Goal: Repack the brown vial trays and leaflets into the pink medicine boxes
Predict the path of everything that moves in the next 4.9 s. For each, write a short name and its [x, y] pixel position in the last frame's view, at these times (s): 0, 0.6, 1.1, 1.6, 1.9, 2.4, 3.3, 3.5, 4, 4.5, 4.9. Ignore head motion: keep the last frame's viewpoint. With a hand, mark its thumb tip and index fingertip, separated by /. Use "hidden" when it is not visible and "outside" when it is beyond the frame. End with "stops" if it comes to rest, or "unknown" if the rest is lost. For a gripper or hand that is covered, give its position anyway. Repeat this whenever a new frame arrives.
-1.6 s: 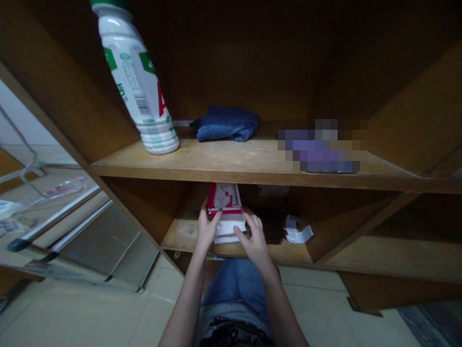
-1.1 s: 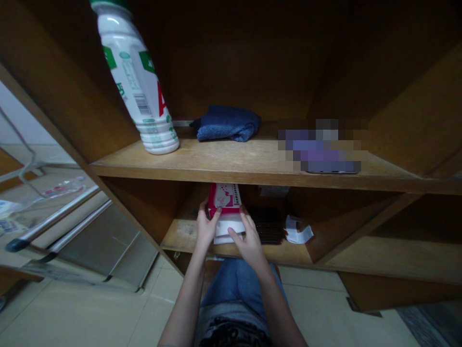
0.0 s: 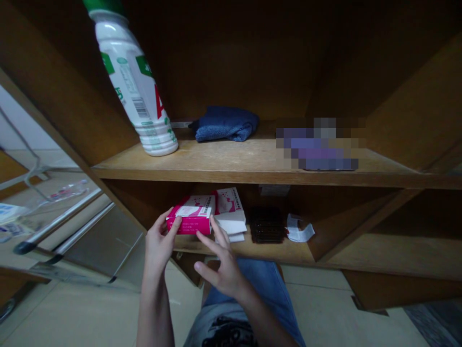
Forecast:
pink and white medicine box: [193, 213] [192, 225] stops
brown vial trays: [266, 222] [266, 222] [266, 222] [266, 222] [266, 222] [266, 222] [268, 222] [267, 221] [268, 221] [268, 218] [249, 216]
left hand: [181, 216]/[175, 207] [183, 234]/[179, 227] [184, 239]/[180, 230] [187, 227]/[180, 218] [209, 222]/[206, 213] [262, 249]/[253, 213] [268, 248]/[256, 212] [268, 250]/[256, 212] [270, 250]/[256, 212] [268, 245]/[253, 211] [245, 216]/[231, 208]
right hand: [196, 264]/[197, 232] [194, 277]/[192, 250] [201, 280]/[197, 254] [210, 261]/[208, 241] [213, 259]/[209, 241] [280, 219]/[284, 212] [274, 222]/[282, 212] [275, 221]/[282, 211] [275, 222]/[280, 213] [277, 220]/[282, 211] [258, 227]/[269, 213]

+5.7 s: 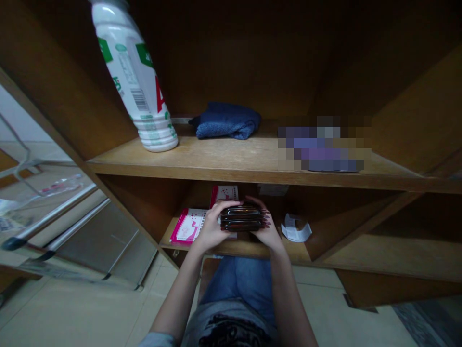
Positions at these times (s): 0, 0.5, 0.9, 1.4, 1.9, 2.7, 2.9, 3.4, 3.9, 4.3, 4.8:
white folded paper leaflet: [289, 227] [289, 227] [289, 227] [289, 227] [289, 227] [289, 227] [289, 227] [277, 219] [263, 211] [250, 203] [247, 208]
left hand: [240, 226]/[239, 205] [247, 224]/[233, 199] [239, 210]/[234, 204] [241, 216]/[233, 199] [241, 230]/[237, 204] [238, 219]/[227, 204] [233, 212]/[227, 207] [235, 214]/[229, 208] [238, 217]/[231, 210] [243, 221]/[233, 211] [239, 220]/[228, 211]
right hand: [241, 222]/[245, 198] [242, 230]/[246, 211] [243, 229]/[244, 219] [242, 230]/[245, 215] [252, 225]/[255, 209] [245, 227]/[246, 218] [259, 222]/[257, 213] unknown

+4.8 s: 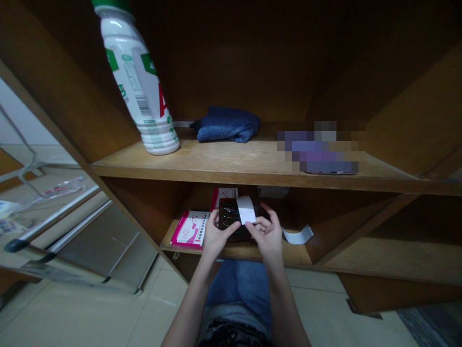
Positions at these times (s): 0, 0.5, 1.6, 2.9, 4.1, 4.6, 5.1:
brown vial trays: [238, 217] [240, 218] [241, 221] [242, 227] [236, 222] [240, 228] hidden
white folded paper leaflet: [246, 209] [252, 216] [253, 219] [249, 216] [240, 216] [246, 219] hidden
left hand: [239, 222]/[228, 213] [242, 228]/[230, 212] [243, 232]/[231, 212] [244, 234]/[234, 215] [235, 225]/[228, 213] [218, 215]/[219, 209] [209, 217]/[213, 208]
right hand: [247, 221]/[256, 206] [248, 228]/[257, 206] [243, 231]/[261, 200] [253, 218]/[259, 203] [239, 230]/[241, 218] [244, 228]/[245, 222] unknown

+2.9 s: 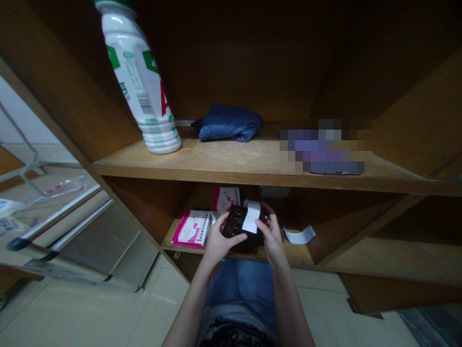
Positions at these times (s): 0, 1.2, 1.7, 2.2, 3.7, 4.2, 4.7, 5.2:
brown vial trays: [243, 227] [237, 222] [242, 228] hidden [236, 236] [237, 237] [238, 236] [236, 240]
white folded paper leaflet: [251, 216] [242, 216] [248, 219] hidden [240, 223] [242, 223] [243, 223] [240, 230]
left hand: [246, 234]/[235, 215] [237, 225]/[230, 213] [219, 215]/[221, 209] [210, 216]/[214, 208] [217, 218]/[219, 211] [216, 220]/[218, 215] [217, 224]/[221, 221] [215, 220]/[208, 207]
right hand: [255, 218]/[261, 203] [240, 230]/[242, 218] [246, 228]/[247, 221] unknown

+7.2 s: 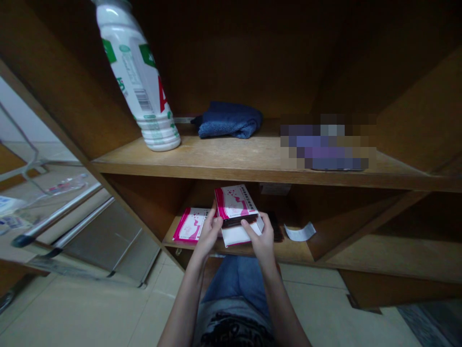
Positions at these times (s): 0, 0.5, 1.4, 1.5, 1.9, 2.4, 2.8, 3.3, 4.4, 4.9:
pink and white medicine box: [235, 203] [231, 204] [232, 203] [233, 203] [235, 205] [237, 205] [236, 207] [217, 214] [191, 222] [191, 221]
left hand: [222, 214]/[223, 202] [224, 220]/[220, 214] [226, 220]/[220, 202] [227, 221]/[221, 202] [224, 220]/[218, 201] [223, 221]/[215, 201] [213, 222]/[217, 203] [196, 236]/[197, 208] [175, 225]/[177, 215] [192, 224]/[190, 211]
right hand: [243, 221]/[251, 216] [256, 221]/[250, 212] [247, 241]/[252, 211] [247, 236]/[252, 210] [249, 224]/[253, 213] [251, 222]/[254, 216] [249, 224]/[254, 223] [229, 230]/[236, 227] [196, 262]/[203, 230] [264, 219]/[266, 213]

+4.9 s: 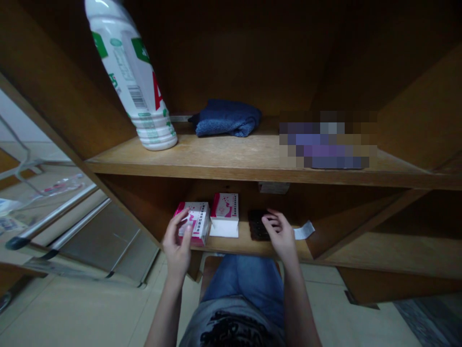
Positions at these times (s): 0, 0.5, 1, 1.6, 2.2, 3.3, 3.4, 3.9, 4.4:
brown vial trays: [260, 225] [260, 225] [264, 225] [258, 217] [242, 226] stops
left hand: [190, 224]/[187, 211] [265, 242]/[254, 221] [264, 237]/[254, 222] [249, 224]/[235, 212] [238, 230]/[231, 216] [238, 221]/[236, 214] [238, 222]/[235, 214] [240, 236]/[234, 214] [242, 235]/[235, 213]
right hand: [262, 218]/[264, 211] [275, 224]/[278, 220] [271, 224]/[273, 222] [266, 221]/[272, 210] [247, 232]/[253, 209] [245, 225]/[245, 218] [244, 227]/[246, 217] [242, 237]/[250, 211] [245, 236]/[252, 212]

